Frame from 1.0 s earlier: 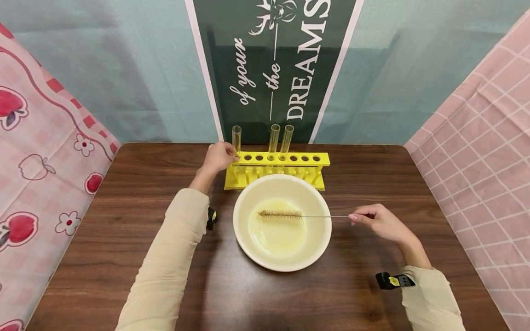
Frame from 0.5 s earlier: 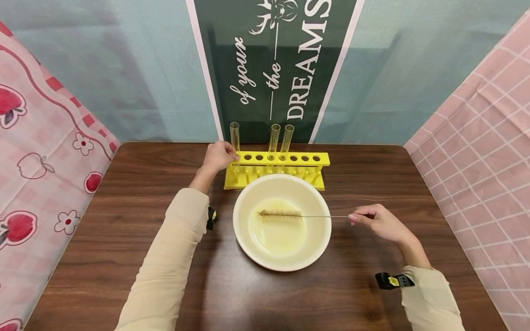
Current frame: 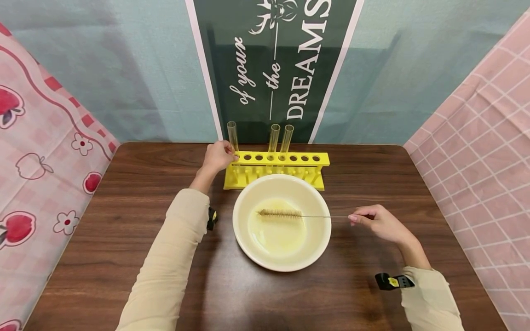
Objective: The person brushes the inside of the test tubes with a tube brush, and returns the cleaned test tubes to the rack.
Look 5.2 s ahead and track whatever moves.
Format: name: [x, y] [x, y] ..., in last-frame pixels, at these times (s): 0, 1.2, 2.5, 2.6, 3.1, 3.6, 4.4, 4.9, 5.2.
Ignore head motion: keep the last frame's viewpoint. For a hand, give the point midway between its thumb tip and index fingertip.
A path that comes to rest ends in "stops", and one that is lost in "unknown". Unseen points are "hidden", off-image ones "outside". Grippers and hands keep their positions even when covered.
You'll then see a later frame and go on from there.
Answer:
clear glass test tube: [272, 148] [272, 148] [272, 148] [272, 148] [272, 148] [273, 148] [271, 137] [268, 131] [263, 132]
left hand: [238, 157] [240, 164] [273, 151] [274, 151] [277, 151] [278, 154] [278, 143] [276, 139] [270, 141]

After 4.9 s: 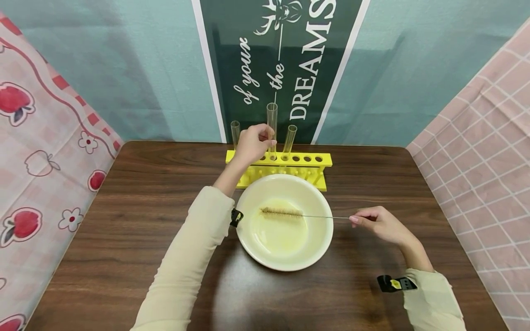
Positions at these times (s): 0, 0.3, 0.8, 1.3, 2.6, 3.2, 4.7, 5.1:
wire tube brush with tan bristles: [315, 216] [315, 216] [314, 217] [315, 216] [322, 203] [321, 201] [317, 207] [310, 208]
clear glass test tube: [272, 131] [267, 132] [240, 145] [223, 158] [217, 199] [225, 199] [222, 200] [226, 202]
left hand: [279, 139] [273, 141] [247, 153] [229, 165] [223, 203] [227, 204] stops
right hand: [361, 225] [361, 224] [360, 224] [361, 225] [372, 208] [373, 206] [367, 212] [357, 213]

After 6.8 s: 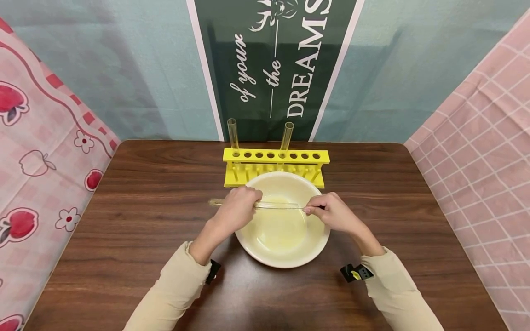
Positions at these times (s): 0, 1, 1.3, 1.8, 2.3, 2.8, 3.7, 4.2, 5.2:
wire tube brush with tan bristles: [267, 206] [269, 203] [268, 204] [269, 204] [275, 204] [309, 202] [315, 202] [313, 203] [311, 206]
clear glass test tube: [253, 204] [255, 203] [254, 204] [254, 205] [248, 205] [202, 206] [209, 208] [211, 207] [217, 205]
left hand: [255, 208] [258, 205] [256, 205] [255, 206] [248, 206] [207, 208] [212, 211] [217, 212] [219, 211]
right hand: [312, 215] [319, 208] [319, 206] [322, 205] [325, 204] [361, 203] [368, 206] [365, 208] [363, 207]

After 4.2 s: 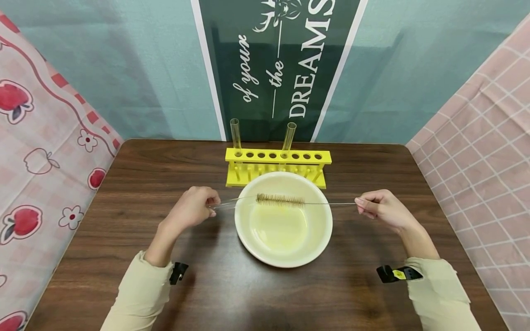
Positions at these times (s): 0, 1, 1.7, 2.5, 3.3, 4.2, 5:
wire tube brush with tan bristles: [315, 203] [313, 206] [294, 209] [276, 209] [261, 206] [266, 207] [268, 207]
clear glass test tube: [214, 206] [219, 204] [227, 206] [235, 205] [248, 205] [252, 207] [253, 207]
left hand: [220, 211] [222, 211] [227, 210] [244, 212] [251, 211] stops
right hand: [367, 208] [365, 208] [341, 211] [320, 215] [306, 217] [315, 211] [317, 210]

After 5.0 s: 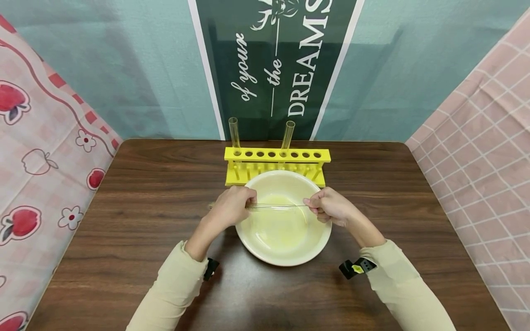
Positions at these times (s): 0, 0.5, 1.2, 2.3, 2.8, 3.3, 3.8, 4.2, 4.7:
wire tube brush with tan bristles: [267, 206] [268, 206] [271, 206] [272, 207] [275, 206] [278, 205] stops
clear glass test tube: [252, 206] [250, 206] [246, 207] [236, 207] [235, 207] [233, 207] [231, 207] stops
left hand: [252, 210] [252, 210] [248, 211] [246, 214] [243, 215] [239, 215] [236, 213] [234, 213] [232, 215]
right hand: [316, 208] [318, 206] [319, 206] [321, 211] [321, 212] [325, 210] [330, 209] [332, 207] [335, 210]

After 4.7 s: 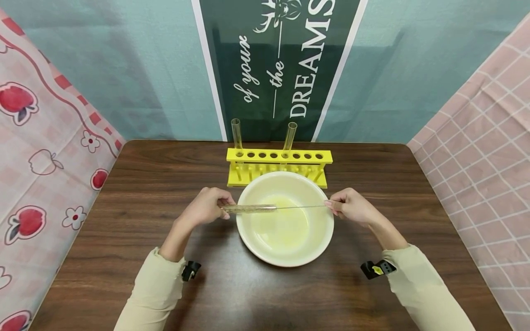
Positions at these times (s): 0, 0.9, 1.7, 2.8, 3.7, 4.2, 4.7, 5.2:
wire tube brush with tan bristles: [283, 208] [286, 207] [296, 210] [301, 209] [321, 206] [310, 212] stops
clear glass test tube: [230, 209] [228, 207] [222, 205] [215, 208] [202, 206] [209, 207] stops
left hand: [234, 215] [228, 214] [222, 211] [215, 214] [202, 212] [210, 212] [213, 211] [213, 208]
right hand: [337, 210] [338, 212] [353, 216] [350, 215] [370, 220] [364, 222] [362, 223] [366, 221]

